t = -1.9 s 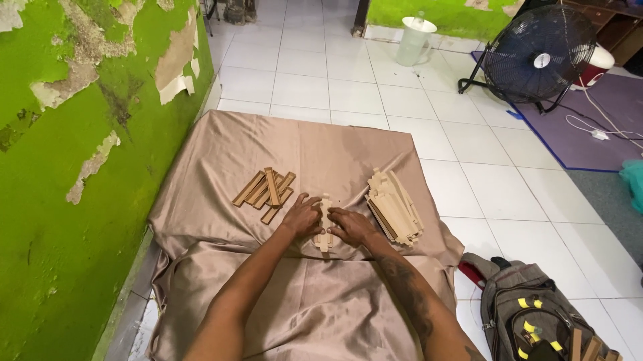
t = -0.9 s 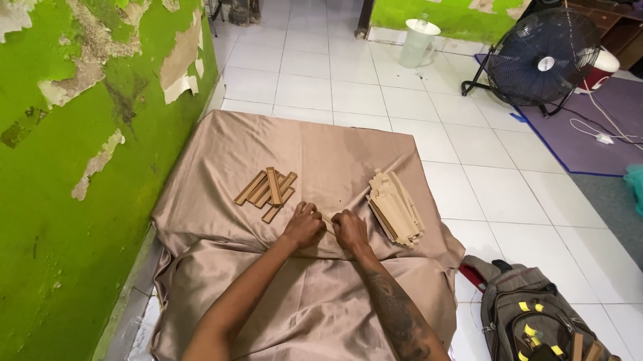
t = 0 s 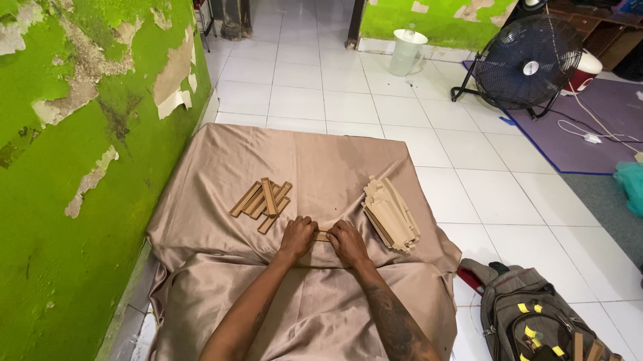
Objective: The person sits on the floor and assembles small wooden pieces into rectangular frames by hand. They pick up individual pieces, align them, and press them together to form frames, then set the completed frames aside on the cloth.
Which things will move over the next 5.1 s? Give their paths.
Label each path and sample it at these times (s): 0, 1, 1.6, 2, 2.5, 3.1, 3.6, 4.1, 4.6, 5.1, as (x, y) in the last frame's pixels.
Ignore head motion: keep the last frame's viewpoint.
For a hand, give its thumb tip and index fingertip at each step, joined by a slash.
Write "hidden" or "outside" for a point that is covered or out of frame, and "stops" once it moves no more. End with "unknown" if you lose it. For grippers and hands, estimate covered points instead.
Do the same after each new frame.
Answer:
brown foldable frame strip: (323, 236) (321, 234) (330, 224) (323, 225) (323, 230) (326, 225) (324, 226) (328, 220) (318, 221) (319, 220)
left hand: (315, 233)/(316, 231) (315, 234)/(315, 233) (327, 244)/(324, 235) (326, 236)/(324, 223) (318, 236)/(318, 222) (322, 247)/(323, 235) stops
right hand: (327, 236)/(327, 236) (326, 236)/(326, 235) (331, 232)/(332, 218) (325, 228)/(321, 225) (325, 235)/(321, 230) (330, 241)/(324, 231) (327, 247)/(323, 234) (324, 244)/(324, 238) stops

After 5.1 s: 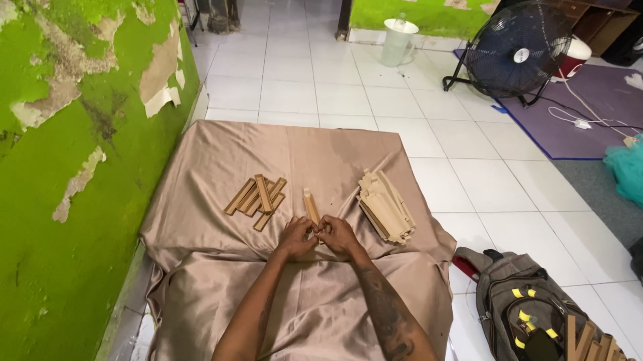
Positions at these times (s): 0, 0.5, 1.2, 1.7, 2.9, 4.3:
brown foldable frame strip: (313, 214) (319, 211) (314, 213) (312, 213) (303, 214) (327, 221)
left hand: (317, 240)/(314, 235) (316, 237)/(315, 225) (311, 234)/(312, 230) (312, 234)/(312, 227) (312, 237)/(314, 229) (327, 226)/(323, 221)
right hand: (318, 237)/(318, 233) (321, 233)/(317, 231) (318, 233)/(316, 226) (317, 235)/(314, 228) (317, 230)/(317, 222) (334, 221)/(331, 214)

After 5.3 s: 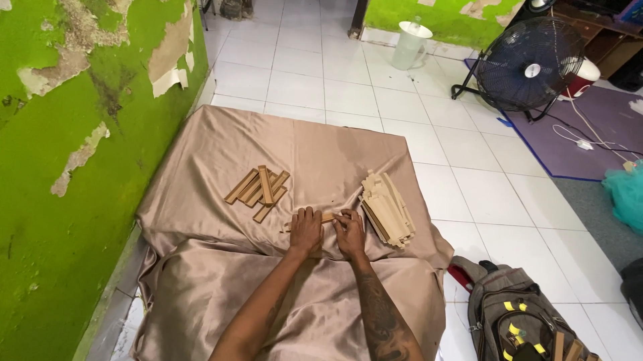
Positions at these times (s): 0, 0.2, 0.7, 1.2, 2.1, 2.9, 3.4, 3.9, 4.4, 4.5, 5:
brown foldable frame strip: (323, 218) (322, 220) (313, 221) (313, 223) (313, 223) (321, 225) (316, 206) (326, 215) (316, 216) stops
left hand: (322, 227)/(318, 219) (324, 227)/(323, 216) (322, 226)/(327, 218) (322, 228)/(327, 220) (326, 227)/(327, 221) (310, 234)/(308, 230) (318, 223)/(312, 218) (319, 234)/(321, 224) (316, 241)/(318, 228) (317, 242)/(318, 230) (314, 237)/(315, 231)
right hand: (333, 220)/(332, 215) (332, 220)/(331, 216) (334, 220)/(339, 217) (330, 217)/(328, 218) (333, 220)/(338, 220) (336, 216)/(333, 216) (326, 221)/(328, 206) (323, 232)/(321, 220) (326, 241)/(319, 225) (325, 241)/(318, 225) (320, 237)/(319, 230)

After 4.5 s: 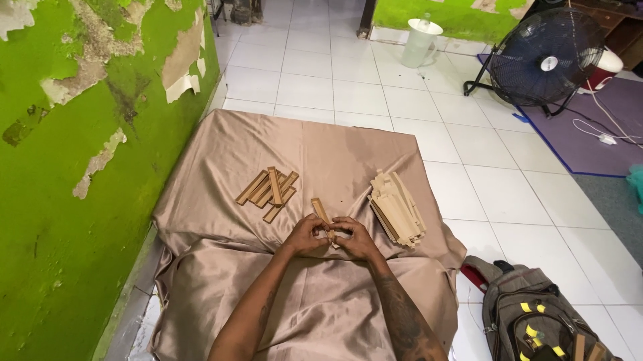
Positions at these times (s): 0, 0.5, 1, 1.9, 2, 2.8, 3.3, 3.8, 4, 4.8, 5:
left hand: (327, 242)/(328, 230) (324, 237)/(325, 231) (325, 237)/(326, 231) (323, 235)/(325, 232) (323, 234)/(324, 232) (320, 230)/(326, 228) (322, 231)/(329, 227) (325, 237)/(329, 226) (327, 235)/(331, 225) stops
right hand: (334, 241)/(327, 226) (329, 237)/(328, 230) (327, 235)/(327, 233) (330, 235)/(327, 235) (330, 236)/(327, 235) (325, 246)/(325, 238) (326, 238)/(325, 233) (327, 237)/(327, 233) (326, 233)/(327, 230) (325, 231)/(327, 226) (327, 237)/(328, 226)

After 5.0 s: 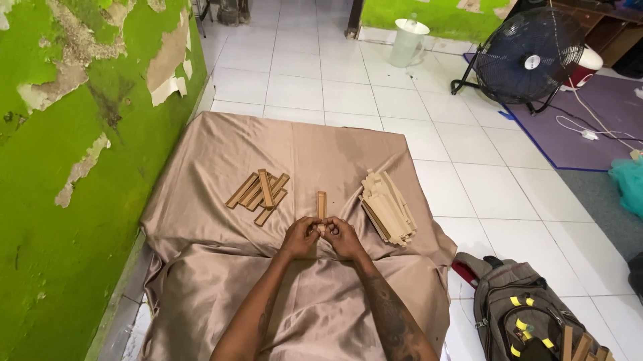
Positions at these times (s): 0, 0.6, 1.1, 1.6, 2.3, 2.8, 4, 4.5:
brown foldable frame strip: (321, 209) (320, 207) (313, 206) (313, 208) (317, 217) (316, 216) (313, 223) (310, 225)
left hand: (318, 230)/(322, 222) (317, 229)/(321, 222) (315, 225)/(320, 222) (314, 231)/(319, 224) (317, 228)/(318, 218) (297, 222)/(295, 213) (302, 228)/(301, 218) (303, 229)/(302, 222)
right hand: (319, 235)/(320, 224) (318, 233)/(321, 222) (317, 231)/(317, 225) (318, 231)/(320, 230) (331, 225)/(327, 220) (339, 223)/(332, 219) (330, 228)/(328, 217) (323, 232)/(322, 219)

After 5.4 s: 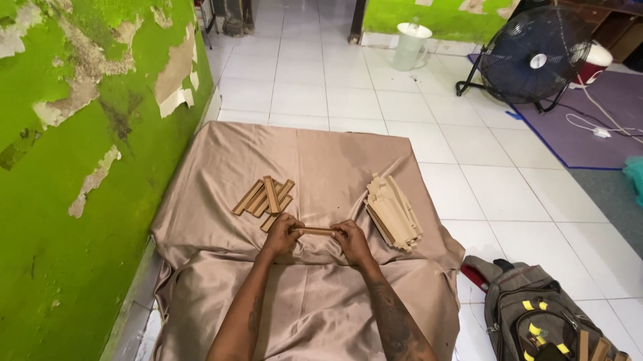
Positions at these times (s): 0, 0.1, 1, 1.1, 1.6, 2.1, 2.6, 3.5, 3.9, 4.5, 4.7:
brown foldable frame strip: (318, 231) (317, 230) (317, 222) (324, 216) (304, 194) (294, 186) stops
flat tan tabbed frame strip: (394, 212) (394, 212) (394, 212) (394, 212) (394, 212) (394, 212) (394, 212) (390, 203) (382, 200) (320, 221) (326, 226)
left hand: (303, 232)/(305, 225) (304, 233)/(305, 225) (300, 232)/(299, 212) (301, 232)/(298, 213) (306, 232)/(305, 216) (309, 235)/(301, 229) (307, 232)/(306, 217) (306, 232)/(305, 217) (306, 232)/(305, 217) (308, 226)/(307, 226) (307, 224)/(302, 230)
right hand: (330, 233)/(329, 225) (331, 234)/(328, 225) (337, 231)/(332, 223) (340, 229)/(335, 222) (307, 209)/(308, 207) (294, 204)/(293, 199) (329, 214)/(343, 188) (383, 219)/(381, 222) (372, 210)/(372, 203) (327, 235)/(324, 225) (342, 226)/(340, 223)

